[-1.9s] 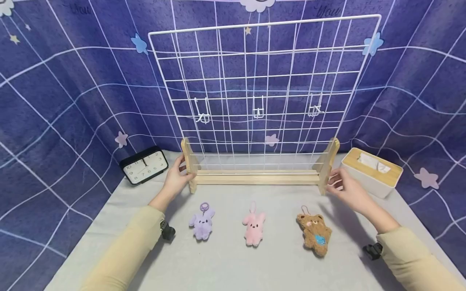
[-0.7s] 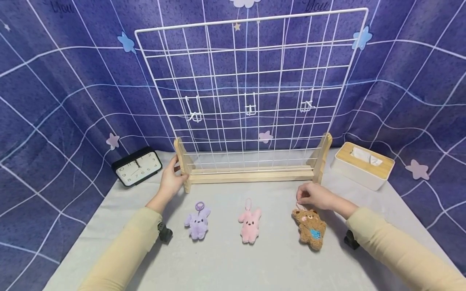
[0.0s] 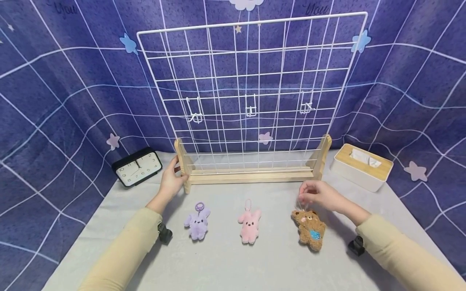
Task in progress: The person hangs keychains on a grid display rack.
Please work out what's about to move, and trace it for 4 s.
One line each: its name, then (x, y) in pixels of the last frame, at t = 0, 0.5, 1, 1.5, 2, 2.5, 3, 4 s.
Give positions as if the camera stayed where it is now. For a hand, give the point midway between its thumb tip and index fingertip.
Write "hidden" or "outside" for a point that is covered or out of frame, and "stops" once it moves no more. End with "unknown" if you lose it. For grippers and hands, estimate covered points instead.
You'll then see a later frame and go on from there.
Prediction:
brown bear plush keychain: (310, 228) (312, 227) (305, 213) (303, 191) (304, 176) (307, 167) (307, 153) (304, 141)
right hand: (295, 197) (295, 193) (296, 182) (299, 164) (305, 149) (310, 137) (313, 122) (310, 107)

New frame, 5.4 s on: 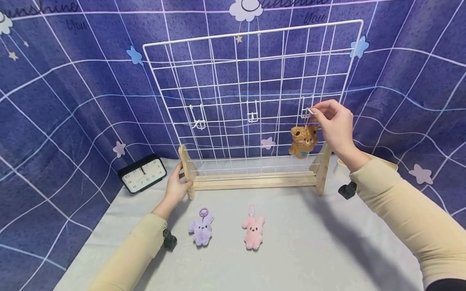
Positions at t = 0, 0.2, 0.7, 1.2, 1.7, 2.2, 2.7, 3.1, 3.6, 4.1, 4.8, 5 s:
right hand: (309, 109) (316, 108) (320, 124) (309, 147) (287, 170) (260, 192) (253, 200) (247, 202) (246, 206) (246, 206) (244, 201) (245, 198)

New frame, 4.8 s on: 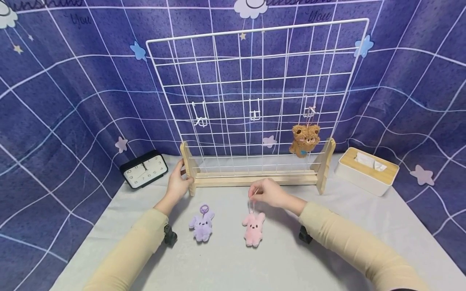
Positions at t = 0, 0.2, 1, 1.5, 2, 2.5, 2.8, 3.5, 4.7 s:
pink bunny plush keychain: (253, 230) (254, 230) (253, 205) (252, 188) (254, 176) (255, 164) (253, 161) (256, 152) (256, 144)
right hand: (245, 198) (245, 196) (247, 177) (247, 164) (249, 153) (250, 138) (249, 131) (252, 119) (249, 113)

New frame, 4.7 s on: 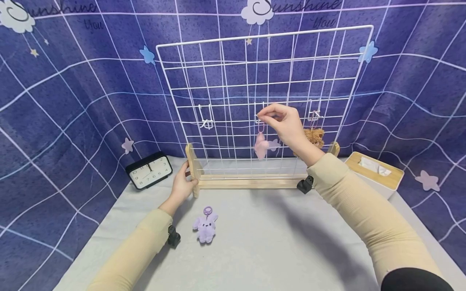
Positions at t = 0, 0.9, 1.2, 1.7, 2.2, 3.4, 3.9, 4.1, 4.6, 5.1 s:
right hand: (255, 116) (255, 114) (255, 114) (259, 121) (253, 140) (216, 188) (212, 197) (209, 201) (206, 204) (202, 207)

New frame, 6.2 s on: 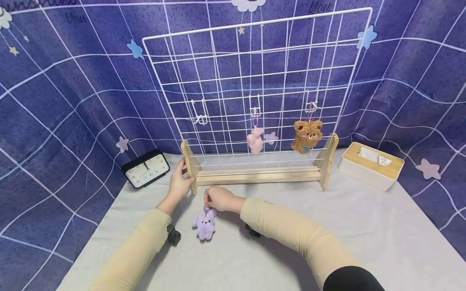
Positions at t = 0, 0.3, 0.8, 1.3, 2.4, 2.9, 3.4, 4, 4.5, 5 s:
purple bunny plush keychain: (205, 225) (205, 224) (205, 225) (207, 225) (212, 205) (211, 194) (206, 181) (202, 169) (200, 157) (197, 152)
right hand: (201, 206) (201, 205) (201, 202) (200, 198) (203, 183) (202, 173) (198, 159) (193, 144) (190, 133) (186, 125)

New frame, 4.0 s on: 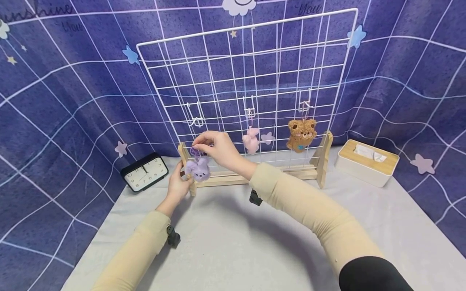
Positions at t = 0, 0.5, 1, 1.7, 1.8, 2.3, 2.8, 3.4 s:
purple bunny plush keychain: (198, 170) (196, 159) (193, 154) (197, 150) (197, 150) (197, 148) (200, 144) (197, 143)
right hand: (189, 146) (186, 135) (182, 127) (183, 122) (185, 122) (187, 122) (196, 120) (202, 140)

